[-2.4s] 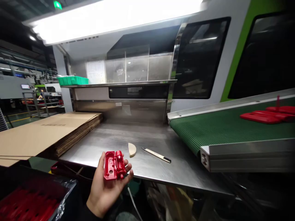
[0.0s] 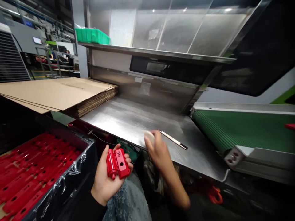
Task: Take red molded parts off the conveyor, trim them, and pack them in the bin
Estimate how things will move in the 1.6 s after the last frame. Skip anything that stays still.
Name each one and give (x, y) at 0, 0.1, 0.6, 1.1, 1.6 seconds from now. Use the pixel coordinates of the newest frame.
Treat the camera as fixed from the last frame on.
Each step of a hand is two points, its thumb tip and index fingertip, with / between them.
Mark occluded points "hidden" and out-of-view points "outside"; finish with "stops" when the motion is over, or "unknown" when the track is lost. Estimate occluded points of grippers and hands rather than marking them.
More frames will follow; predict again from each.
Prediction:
red molded plastic part: (118, 163) (118, 161) (132, 156) (127, 154) (127, 156)
cream half-round polishing pad: (149, 136) (138, 177) (145, 174) (145, 173) (144, 177)
left hand: (112, 146)/(121, 145) (113, 146)/(121, 148) (125, 142)/(135, 146) (117, 139)/(129, 142) (117, 139)/(128, 142)
right hand: (145, 140)/(149, 137) (140, 169)/(139, 160) (147, 173)/(146, 160) (143, 172)/(143, 163) (141, 173)/(142, 164)

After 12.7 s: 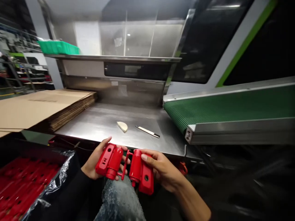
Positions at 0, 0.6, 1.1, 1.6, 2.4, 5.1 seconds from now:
red molded plastic part: (110, 161) (107, 155) (107, 166) (92, 172) (105, 170) hidden
red molded plastic part: (142, 172) (141, 161) (135, 166) (130, 167) (138, 134) (138, 134)
red plastic sprue: (125, 165) (126, 150) (123, 165) (107, 178) (122, 170) hidden
left hand: (112, 137)/(126, 145) (107, 142)/(119, 150) (105, 145)/(118, 146) (97, 149)/(110, 158) (107, 149)/(119, 154) unknown
right hand: (143, 153)/(136, 147) (143, 149)/(134, 151) (135, 158)/(131, 154) (134, 179)/(123, 168) (144, 129)/(146, 125) outside

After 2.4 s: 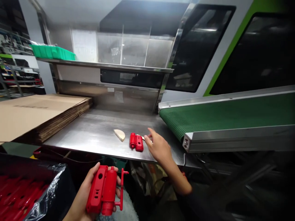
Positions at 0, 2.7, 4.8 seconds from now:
right hand: (143, 139)/(145, 134) outside unknown

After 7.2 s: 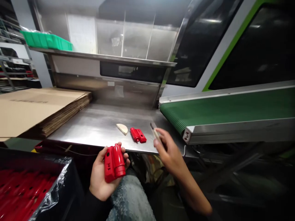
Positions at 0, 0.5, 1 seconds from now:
cream and black trimming knife: (156, 133) (146, 156) (124, 207)
red molded plastic part: (114, 163) (115, 185) (113, 201)
left hand: (110, 148)/(120, 144) (113, 164)/(122, 159) (112, 172)/(120, 168)
right hand: (154, 141)/(153, 132) (146, 214)/(136, 188) outside/(128, 192)

